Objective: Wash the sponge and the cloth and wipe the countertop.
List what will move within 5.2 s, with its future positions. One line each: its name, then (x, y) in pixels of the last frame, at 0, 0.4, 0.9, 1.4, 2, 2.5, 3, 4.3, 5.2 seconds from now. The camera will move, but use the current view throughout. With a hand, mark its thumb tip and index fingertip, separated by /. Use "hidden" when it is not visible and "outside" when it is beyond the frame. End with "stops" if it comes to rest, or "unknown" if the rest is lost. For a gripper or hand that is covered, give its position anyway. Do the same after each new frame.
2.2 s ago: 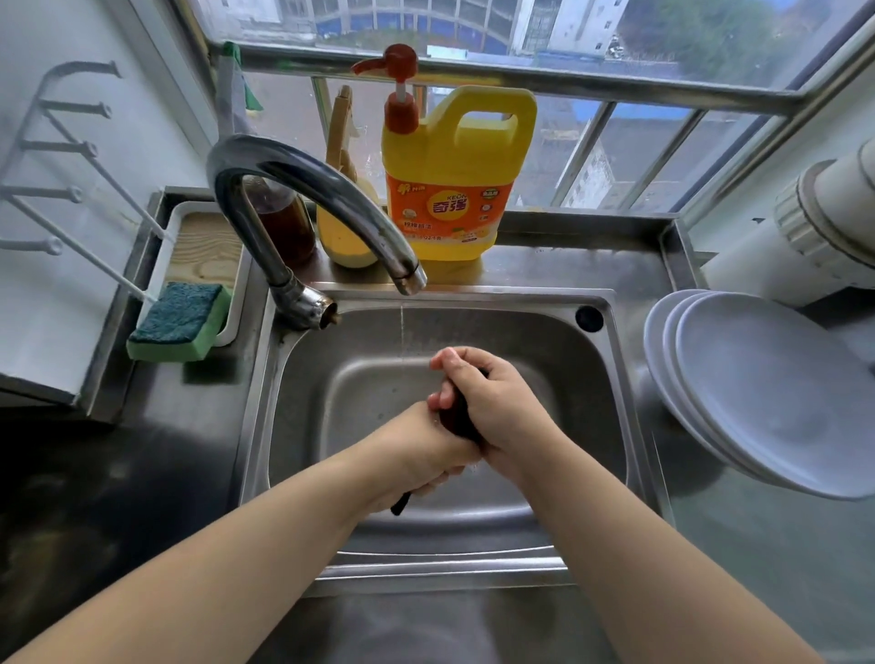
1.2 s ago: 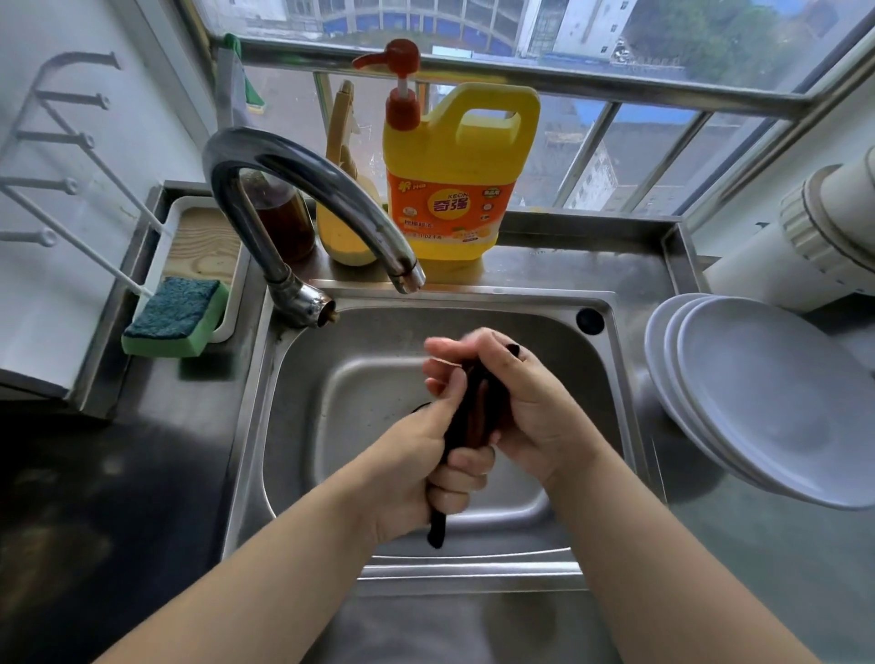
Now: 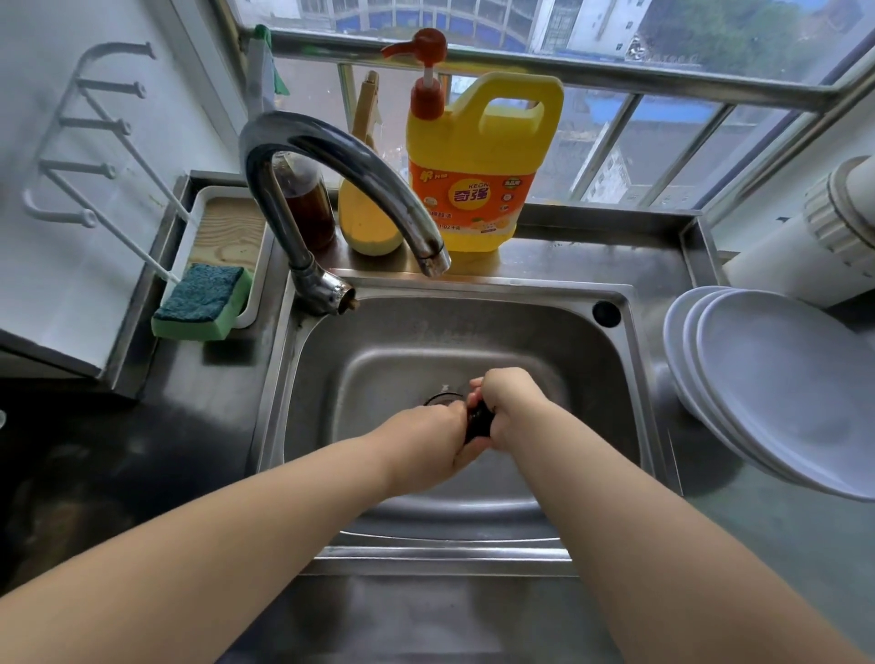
dark red cloth with black trim: (479, 420) (484, 413) (491, 400) (489, 390) (456, 415) (452, 437) (453, 455) (483, 390) (464, 391)
left hand: (484, 434)/(462, 410) (501, 430)/(491, 423) unknown
right hand: (491, 401)/(475, 394) (478, 337)/(476, 381) (494, 319)/(471, 341) (472, 277)/(494, 335) (449, 334)/(444, 374) (463, 364)/(445, 399) (469, 394)/(451, 426) (475, 250)/(503, 316) (474, 295)/(462, 331)

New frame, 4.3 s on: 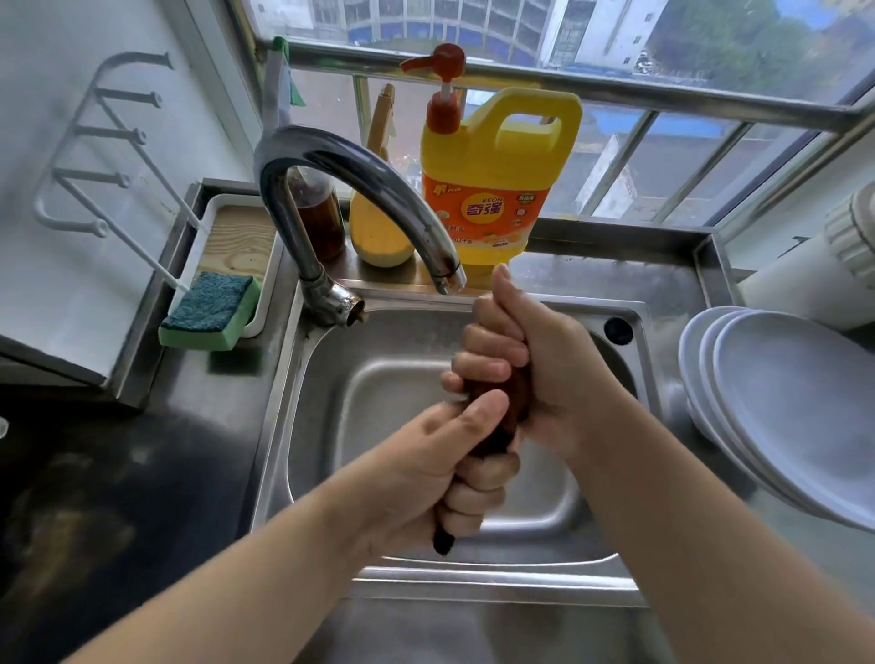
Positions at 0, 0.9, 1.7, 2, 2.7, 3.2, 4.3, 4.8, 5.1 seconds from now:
dark red cloth with black trim: (499, 415) (475, 411) (480, 416) (462, 393) (455, 456) (444, 458) (455, 433) (452, 450) (444, 426)
left hand: (518, 393)/(504, 440) (500, 412)/(496, 429) (478, 421)/(498, 438) (471, 410)/(482, 418) (493, 401)/(492, 394) (457, 346)/(455, 396) (421, 342)/(441, 403) (444, 352)/(465, 386) (466, 328)/(481, 353)
right hand: (492, 269)/(521, 338) (487, 311)/(475, 349) (489, 322)/(477, 370) (501, 348)/(429, 361) (423, 492)/(394, 450) (411, 473)/(421, 492) (461, 414)/(450, 452) (472, 392)/(479, 441) (457, 378)/(478, 411)

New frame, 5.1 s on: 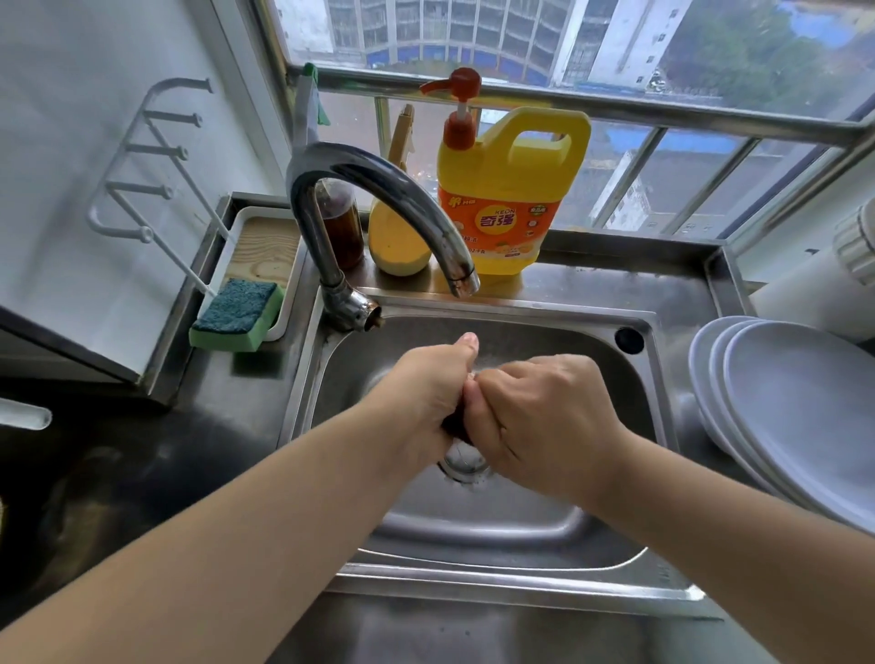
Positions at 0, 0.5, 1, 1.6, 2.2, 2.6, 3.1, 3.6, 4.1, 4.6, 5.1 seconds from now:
dark red cloth with black trim: (457, 423) (442, 479) (462, 393) (498, 439) (491, 440) (488, 435) (501, 423) (477, 432) (469, 455) (474, 403) (423, 424)
left hand: (479, 331)/(493, 355) (461, 432)/(475, 444) (450, 355)/(465, 390) (476, 373)/(460, 406) (489, 428)/(490, 452) (487, 419)/(481, 445) (462, 354)/(450, 398) (459, 367)/(458, 411) (481, 438)/(469, 453) (463, 389)/(454, 379) (401, 434)/(407, 388)
right hand: (471, 375)/(490, 409) (443, 423)/(475, 451) (455, 347)/(466, 337) (444, 342)/(459, 412) (484, 372)/(491, 419) (479, 365)/(484, 400) (485, 362)/(483, 401) (492, 377)/(486, 435) (480, 394)/(499, 432) (469, 367)/(466, 384) (455, 432)/(490, 367)

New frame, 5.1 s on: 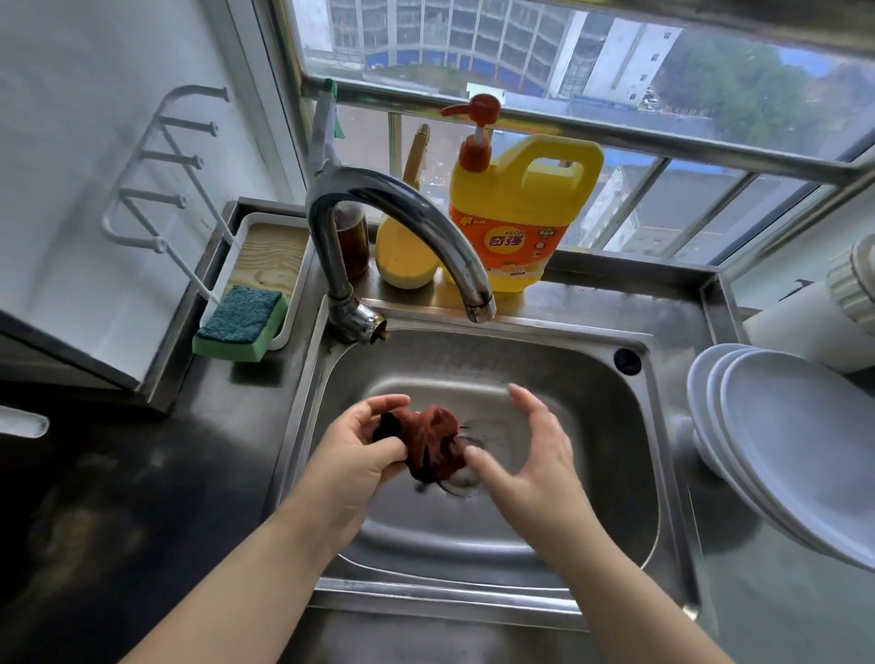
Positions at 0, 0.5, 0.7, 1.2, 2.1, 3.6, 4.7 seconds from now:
dark red cloth with black trim: (429, 442) (401, 494) (408, 481) (480, 418) (474, 487) (227, 389) outside
left hand: (407, 452)/(414, 406) (379, 416)/(387, 410) (424, 471)/(420, 452) (488, 474)/(461, 410) (448, 466)/(462, 439) (92, 504)/(99, 478) (211, 648)/(217, 634)
right hand: (462, 452)/(496, 388) (396, 464)/(405, 449) (420, 410)/(419, 417) (465, 422)/(473, 410) (507, 468)/(506, 417) (189, 425)/(195, 378) outside

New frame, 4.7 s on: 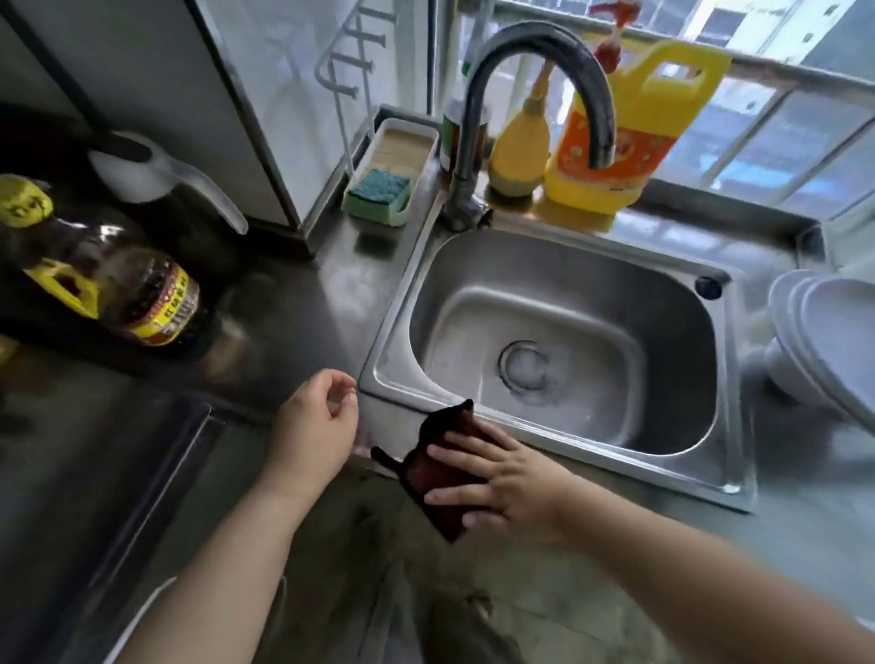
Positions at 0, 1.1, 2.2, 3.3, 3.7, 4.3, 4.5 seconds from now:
dark red cloth with black trim: (440, 468) (738, 536) outside outside outside outside outside
left hand: (349, 395)/(354, 388) (604, 453)/(612, 453) outside outside outside outside outside
right hand: (459, 509)/(428, 485) (674, 533)/(700, 479) outside outside outside outside outside

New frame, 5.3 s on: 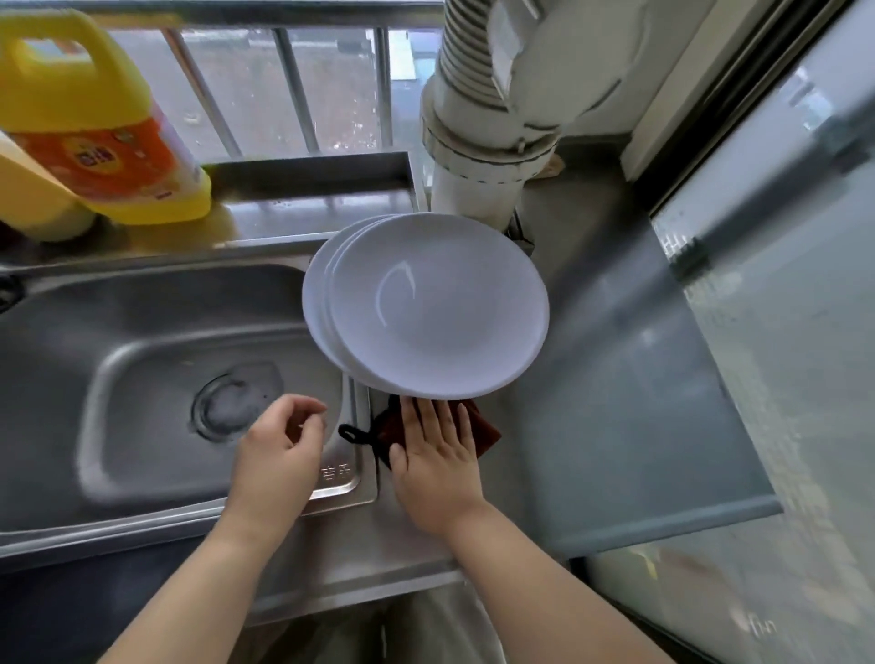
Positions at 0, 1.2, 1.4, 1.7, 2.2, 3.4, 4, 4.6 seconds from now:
dark red cloth with black trim: (429, 430) (415, 449) (415, 449) (415, 449) (415, 449) (415, 449) (415, 449) (424, 414)
stack of white plates: (431, 305) (405, 290) (368, 297) (419, 318) (625, 356) (629, 331) stops
small white bowl: hidden hidden hidden hidden (406, 306) (425, 295) (643, 321) (655, 319)
left hand: (317, 414)/(328, 410) (301, 282)/(314, 297) (265, 292)/(265, 286) (318, 307)/(314, 300) (538, 350)/(533, 342) (333, 334)/(342, 329) (471, 345)/(483, 342) (370, 363)/(380, 359)
right hand: (399, 441)/(409, 385) (493, 320)/(506, 322) (465, 327)/(470, 322) (520, 337)/(516, 346) (702, 385)/(689, 391) (457, 320)/(454, 327) (669, 348)/(668, 347) (387, 453)/(415, 397)

